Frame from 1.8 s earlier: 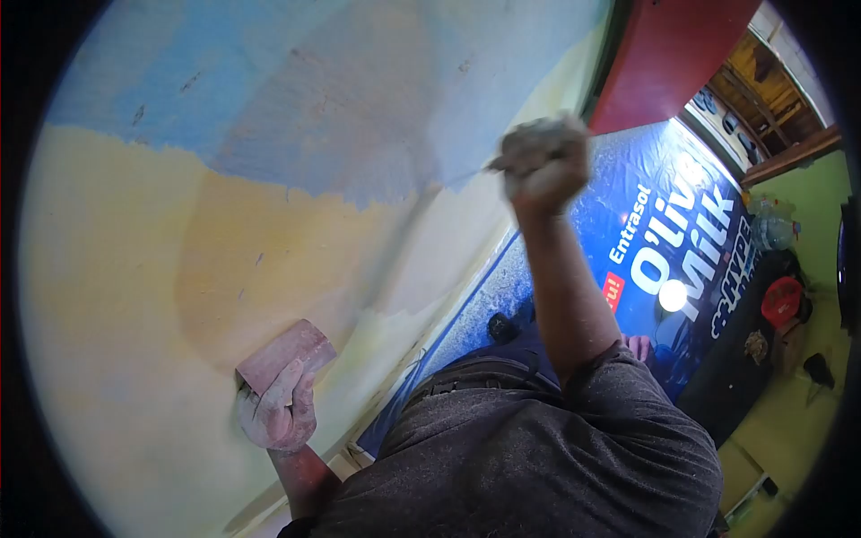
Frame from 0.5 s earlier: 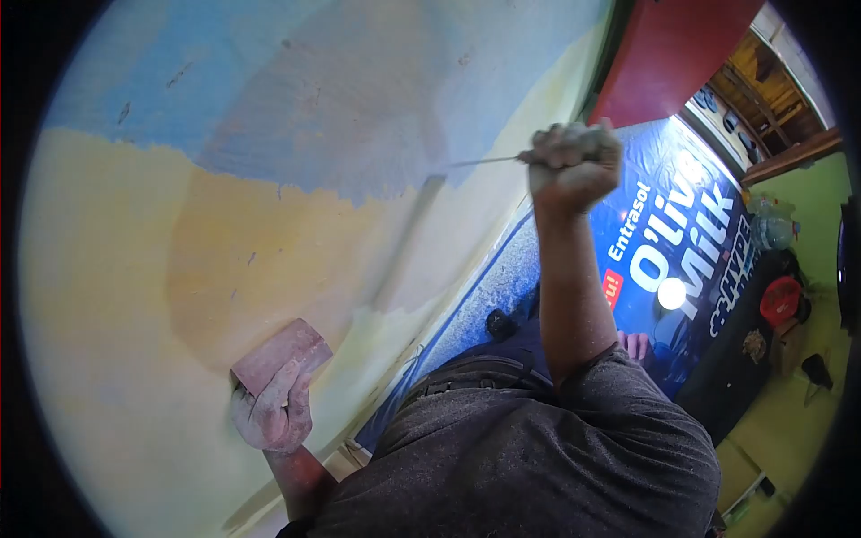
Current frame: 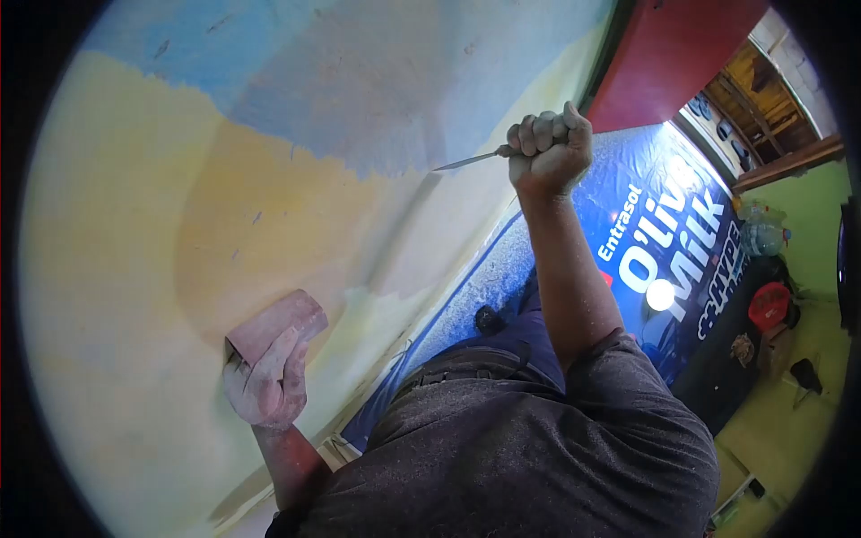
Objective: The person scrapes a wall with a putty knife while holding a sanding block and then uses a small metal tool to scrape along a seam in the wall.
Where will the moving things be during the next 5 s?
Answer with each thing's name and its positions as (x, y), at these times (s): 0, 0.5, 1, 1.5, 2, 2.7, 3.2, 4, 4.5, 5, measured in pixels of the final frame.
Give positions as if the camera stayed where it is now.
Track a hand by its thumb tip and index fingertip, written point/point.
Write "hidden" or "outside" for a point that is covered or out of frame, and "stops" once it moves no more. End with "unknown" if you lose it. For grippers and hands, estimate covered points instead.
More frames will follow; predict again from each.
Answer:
metal putty knife: (503, 151) (505, 147) (521, 131) (514, 144) (508, 149) (531, 142) (514, 148) (486, 164) (506, 157) (518, 158)
folded pinkish sandpaper: (276, 327) (312, 250) (314, 248) (317, 249) stops
left hand: (298, 343)/(290, 333) (341, 271)/(345, 253) (340, 272)/(348, 254) (345, 274)/(351, 257) (343, 276)/(354, 262) (334, 281)/(330, 258) (347, 276)/(353, 259) stops
right hand: (574, 108)/(565, 147) (572, 109)/(561, 144) (602, 99)/(585, 135) (584, 109)/(572, 141) (578, 117)/(566, 145) (605, 119)/(589, 147) (587, 118)/(576, 144) (548, 121)/(539, 150) (569, 125)/(558, 151) (581, 131)/(570, 158)

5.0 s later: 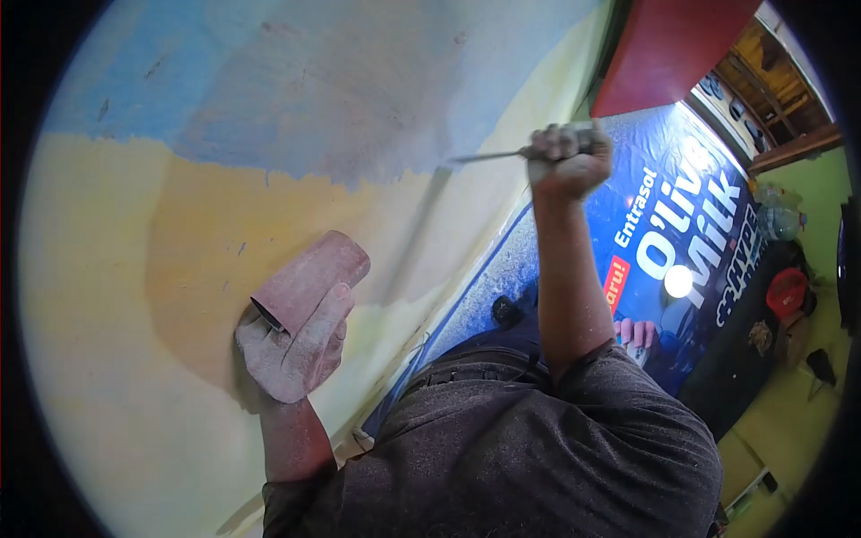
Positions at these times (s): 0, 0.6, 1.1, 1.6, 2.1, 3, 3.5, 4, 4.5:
metal putty knife: (525, 152) (531, 147) (515, 151) (504, 159) (522, 152) (513, 163) (527, 157) (481, 183) (506, 177)
folded pinkish sandpaper: (311, 278) (312, 278) (312, 278) (312, 278) (313, 278) (318, 279) (318, 279) (318, 278) (376, 272)
left hand: (343, 301)/(343, 291) (342, 299)/(345, 290) (332, 301)/(327, 280) (337, 302)/(351, 286) (334, 303)/(349, 288) (334, 300)/(349, 283) (346, 303)/(354, 290) (347, 302)/(355, 289) (406, 295)/(397, 271)
right hand: (592, 120)/(581, 150) (600, 119)/(588, 145) (581, 115)/(573, 143) (570, 115)/(561, 144) (588, 124)/(578, 147) (573, 128)/(564, 152) (589, 128)/(580, 149) (539, 125)/(536, 158) (588, 123)/(570, 154)

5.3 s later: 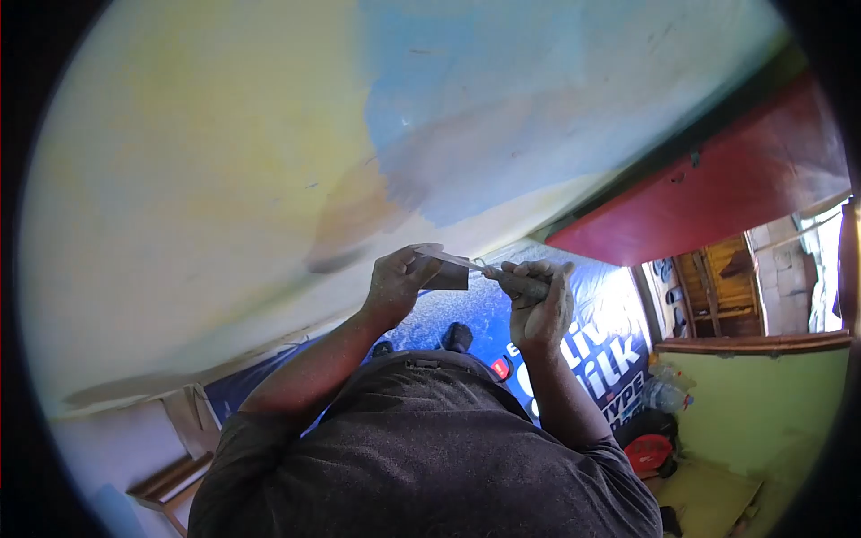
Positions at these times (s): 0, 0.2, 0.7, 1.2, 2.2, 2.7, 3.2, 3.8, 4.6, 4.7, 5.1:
metal putty knife: (487, 270) (479, 269) (496, 243) (484, 221) (453, 227) (467, 223) (478, 222) (468, 224) (471, 220) (480, 219) (491, 211)
folded pinkish sandpaper: (443, 273) (434, 269) (395, 283) (310, 301) stops
left hand: (439, 261)/(437, 253) (431, 254)/(427, 252) (409, 262)/(393, 257) (315, 272)/(301, 253) stops
right hand: (568, 268)/(532, 268) (527, 266)/(504, 261) (507, 266)/(507, 239) (506, 236)/(489, 211) (486, 239)/(462, 214) (496, 238)/(478, 214) (498, 238)/(481, 213) (493, 241)/(475, 215) (496, 236)/(481, 216) (502, 236)/(487, 213) (517, 231)/(499, 209)

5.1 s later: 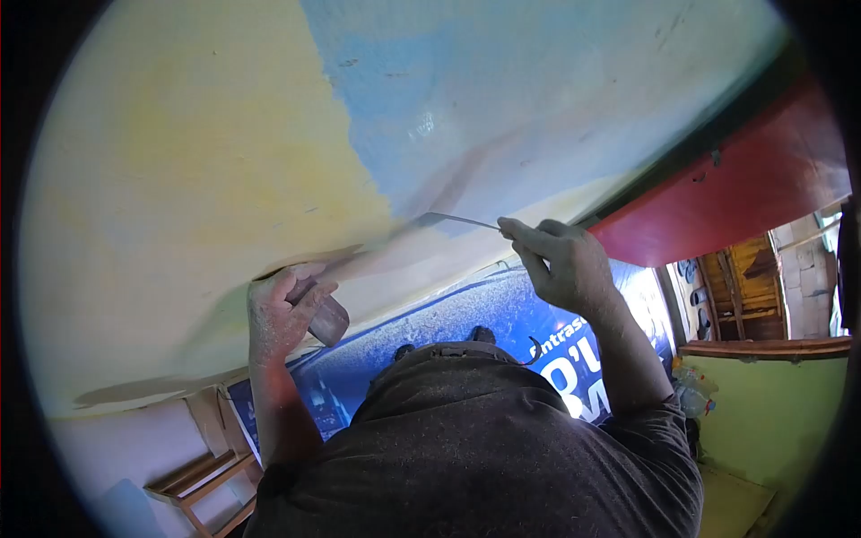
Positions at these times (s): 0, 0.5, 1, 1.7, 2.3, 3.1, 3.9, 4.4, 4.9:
metal putty knife: (498, 229) (488, 230) (495, 226) (482, 239) (496, 240) (503, 248) stops
right hand: (524, 249)/(506, 226) (511, 244)/(494, 223) (515, 236)/(498, 219) (500, 249)/(489, 235) (510, 249)/(501, 234) (516, 257)/(508, 241) stops

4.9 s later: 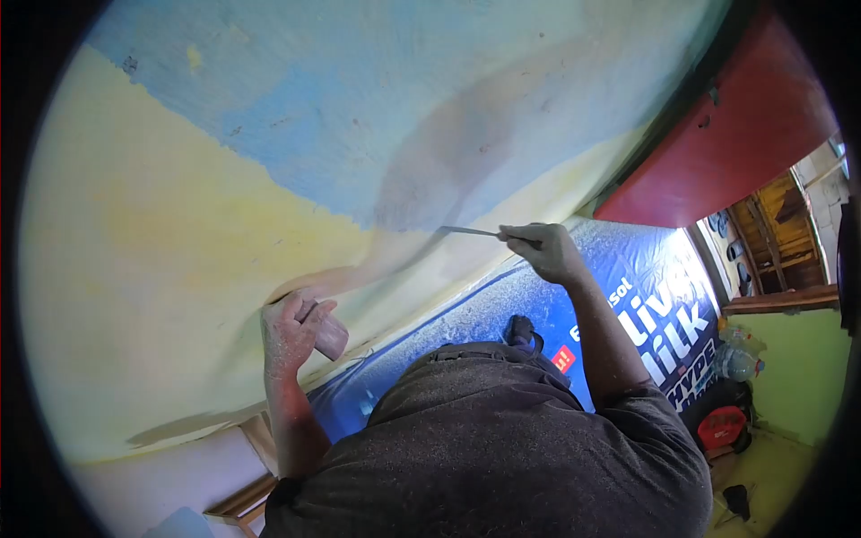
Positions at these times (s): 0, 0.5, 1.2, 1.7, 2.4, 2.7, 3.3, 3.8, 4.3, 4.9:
metal putty knife: (499, 235) (505, 236) (478, 243) (488, 243) (496, 233) (501, 230) (488, 231) (483, 225) (460, 225) (466, 230)
right hand: (509, 245)/(503, 231) (513, 245)/(506, 229) (493, 252)/(486, 236) (499, 252)/(491, 236) (506, 243)/(499, 228) (510, 238)/(503, 223) (501, 240)/(494, 224) (495, 232)/(488, 213) (480, 235)/(467, 212) (485, 238)/(470, 214)

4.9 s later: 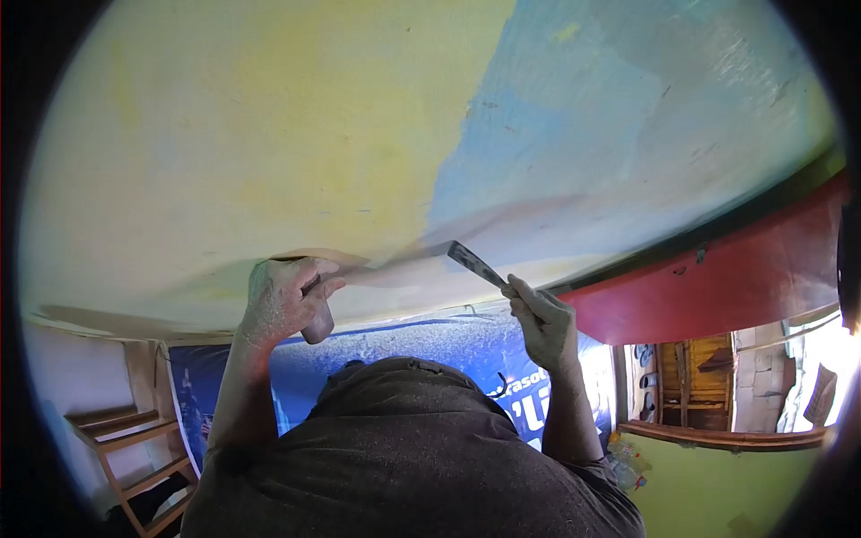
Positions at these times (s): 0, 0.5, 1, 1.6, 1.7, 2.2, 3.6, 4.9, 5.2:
metal putty knife: (502, 285) (498, 286) (478, 284) (481, 283) (483, 284) (495, 282) (478, 282) (486, 276) (486, 278)
right hand: (514, 300)/(512, 275) (508, 299)/(507, 274) (495, 299)/(491, 273) (493, 297)/(489, 272) (495, 299)/(492, 274) (504, 296)/(502, 270) (497, 301)/(495, 274) (505, 296)/(501, 275) (506, 297)/(502, 276)

